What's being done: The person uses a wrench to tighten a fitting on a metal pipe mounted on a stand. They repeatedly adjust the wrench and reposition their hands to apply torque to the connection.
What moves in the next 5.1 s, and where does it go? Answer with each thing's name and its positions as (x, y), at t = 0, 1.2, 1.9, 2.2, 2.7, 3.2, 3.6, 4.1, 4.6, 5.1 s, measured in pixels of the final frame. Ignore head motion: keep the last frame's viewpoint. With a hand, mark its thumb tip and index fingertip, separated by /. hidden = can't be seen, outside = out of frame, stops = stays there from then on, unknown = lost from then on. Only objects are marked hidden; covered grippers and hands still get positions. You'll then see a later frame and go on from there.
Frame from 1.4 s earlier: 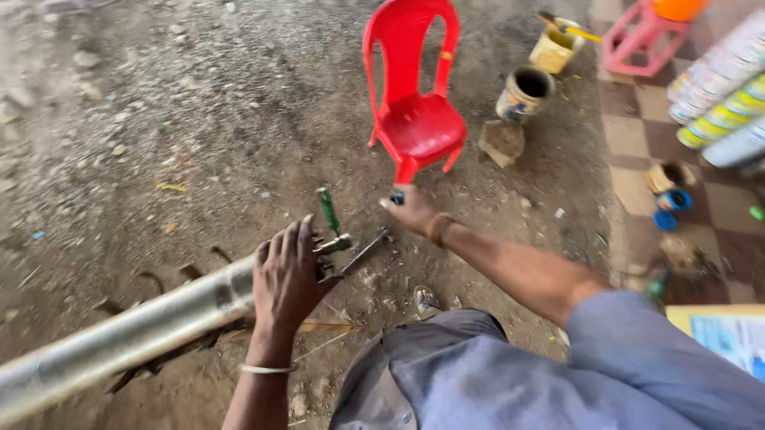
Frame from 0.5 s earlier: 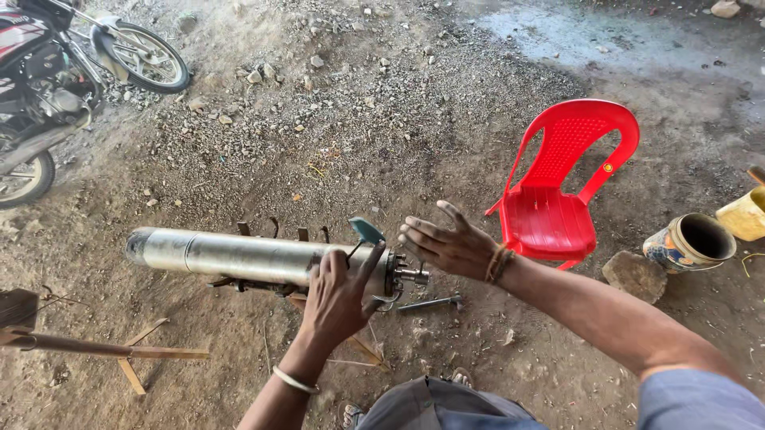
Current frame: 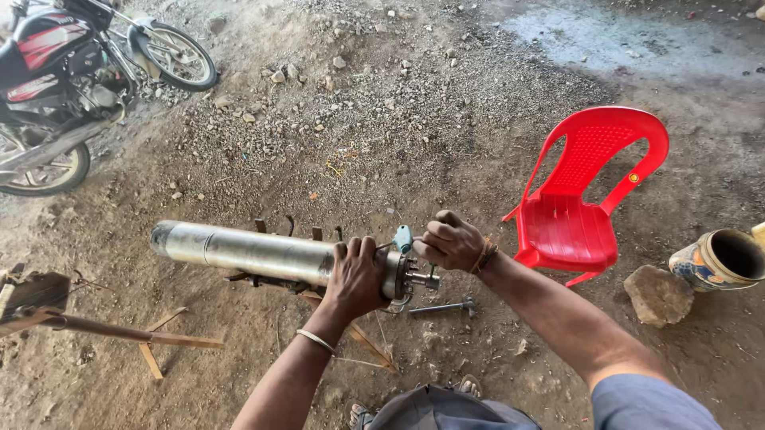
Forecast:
green-handled screwdriver: hidden (433, 325) (439, 254) (440, 251) (433, 324) (435, 302) (441, 245) (437, 282) (433, 323) (437, 260)
left hand: (385, 297)/(380, 254) (388, 295)/(381, 270) (390, 299)/(383, 268) (390, 302)/(384, 255) (392, 298)/(383, 254) (389, 301)/(382, 261) (391, 300)/(385, 253) (391, 301)/(384, 254) (389, 301)/(382, 260) (388, 299)/(383, 254)
right hand: (407, 236)/(413, 241) (421, 350)/(433, 314) (434, 227)/(437, 212) (440, 224)/(433, 224) (438, 328)/(420, 340) (433, 307)/(442, 310) (439, 216)/(440, 215) (442, 263)/(436, 275) (428, 346)/(426, 359) (435, 233)/(451, 248)

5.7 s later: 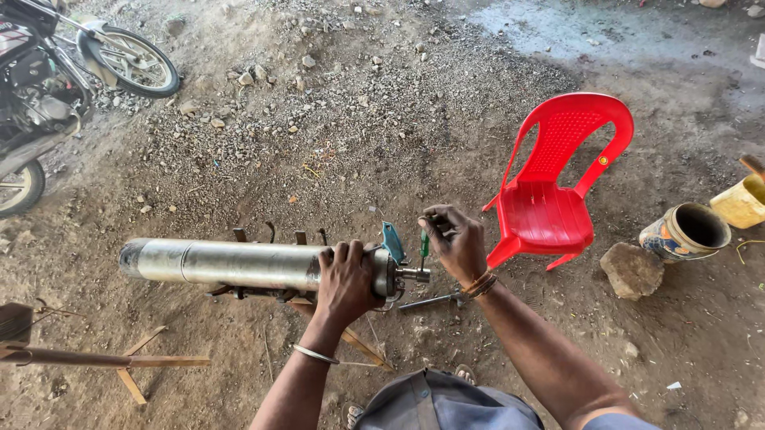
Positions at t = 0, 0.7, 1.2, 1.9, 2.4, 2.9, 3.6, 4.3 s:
blue-handled wrench: (393, 242) (440, 332) (475, 314) (456, 304) (451, 302) (442, 302) (453, 296) (462, 298)
left hand: (378, 297)/(367, 261) (417, 342)/(402, 335) (412, 319)/(402, 315) (398, 293)/(405, 300) (394, 292)/(403, 296) (391, 292)/(397, 298) (393, 279)/(388, 248) (397, 282)/(392, 249)
right hand: (423, 221)/(428, 213) (439, 337)/(427, 312) (470, 325)/(465, 306) (455, 313)/(450, 294) (465, 310)/(443, 295) (449, 306)/(434, 286) (438, 292)/(435, 287) (450, 285)/(450, 295)

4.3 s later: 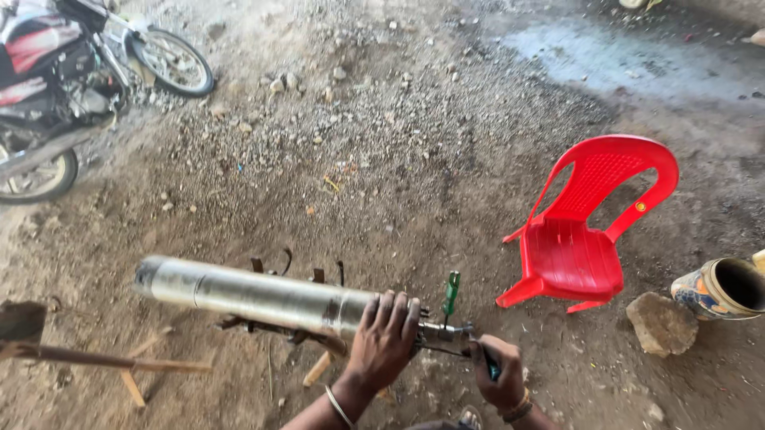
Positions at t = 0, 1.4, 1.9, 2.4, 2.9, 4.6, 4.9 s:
blue-handled wrench: (486, 360) (507, 350) (504, 349) (497, 363) (501, 349) hidden hidden
left hand: (417, 333)/(414, 298) (418, 336)/(427, 304) (420, 337)/(428, 303) (422, 337)/(428, 301) (419, 326)/(425, 296) (407, 337)/(405, 286) (405, 326)/(413, 292)
right hand: (474, 343)/(473, 354) (508, 321)/(495, 349) (502, 321)/(495, 351) (497, 331)/(499, 353) (488, 322)/(491, 348) outside (458, 285)/(427, 278)

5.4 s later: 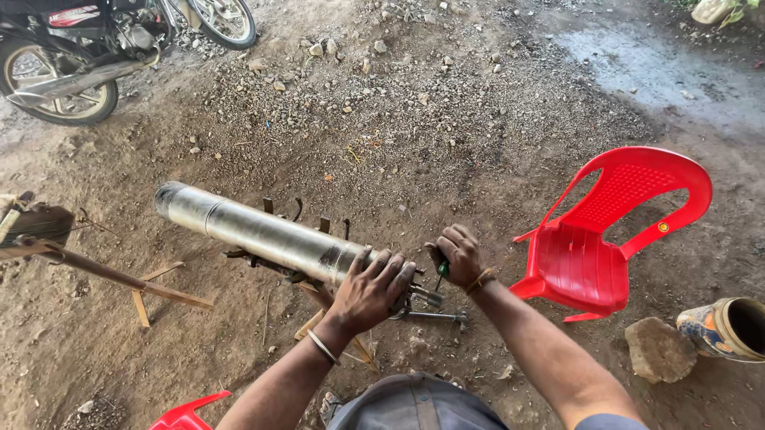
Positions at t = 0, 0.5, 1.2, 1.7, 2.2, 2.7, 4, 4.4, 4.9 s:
green-handled screwdriver: (442, 270) (418, 321) (432, 330) (445, 272) (424, 341) (447, 276) (427, 322) (445, 262) (435, 298)
right hand: (423, 239)/(434, 244) (415, 301)/(413, 304) (428, 326)/(435, 313) (448, 246)/(442, 247) (428, 356)/(410, 351) (438, 291)/(430, 287) (424, 326)/(424, 310) (452, 235)/(450, 231) (434, 318)/(429, 307)

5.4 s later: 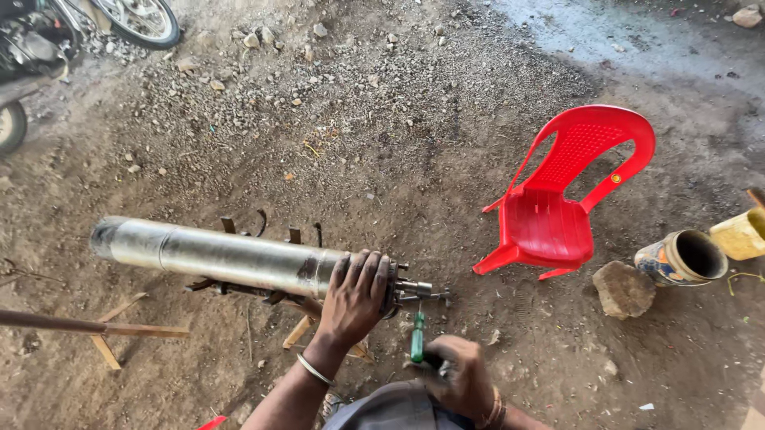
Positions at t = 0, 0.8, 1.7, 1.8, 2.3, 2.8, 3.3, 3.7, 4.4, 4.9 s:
green-handled screwdriver: (417, 338) (429, 281) (427, 264) (427, 251) (422, 294) (416, 342) (422, 289) (427, 255) (420, 326) (420, 325)
left hand: (387, 287)/(383, 256) (385, 284)/(381, 256) (390, 293)/(384, 258) (390, 291)/(384, 257) (385, 283)/(381, 255) (390, 294)/(394, 262) (394, 303)/(400, 281) (394, 298)/(401, 281) (401, 304)/(401, 277) (400, 302)/(401, 278)
right hand: (415, 358)/(424, 354) (430, 271)/(418, 275) (426, 237)/(424, 232) (427, 222)/(425, 220) (431, 279)/(417, 288) (412, 375)/(421, 378) (429, 269)/(430, 259) (429, 229)/(423, 235) (423, 347)/(412, 347) (413, 348)/(430, 338)

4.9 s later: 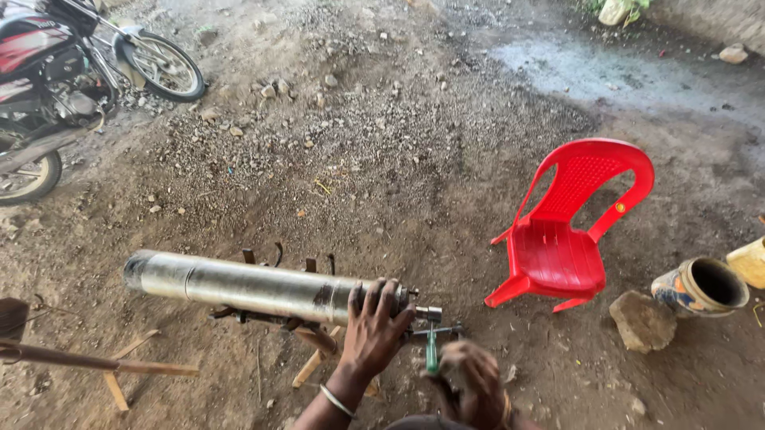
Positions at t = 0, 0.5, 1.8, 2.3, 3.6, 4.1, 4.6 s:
green-handled screwdriver: (432, 351) (433, 277) (431, 355) (433, 279) (433, 331) (433, 288) hidden
left hand: (412, 330)/(412, 306) (406, 328)/(399, 288) (409, 332)/(389, 284) (405, 332)/(388, 283) (406, 333)/(390, 284) (396, 319)/(394, 284) (395, 318)/(389, 291)
right hand: (426, 374)/(442, 364) (432, 249)/(430, 251) (421, 375)/(435, 374) (431, 249)/(428, 253) (430, 337)/(438, 343) (435, 264)/(433, 272) (432, 323)/(424, 337)

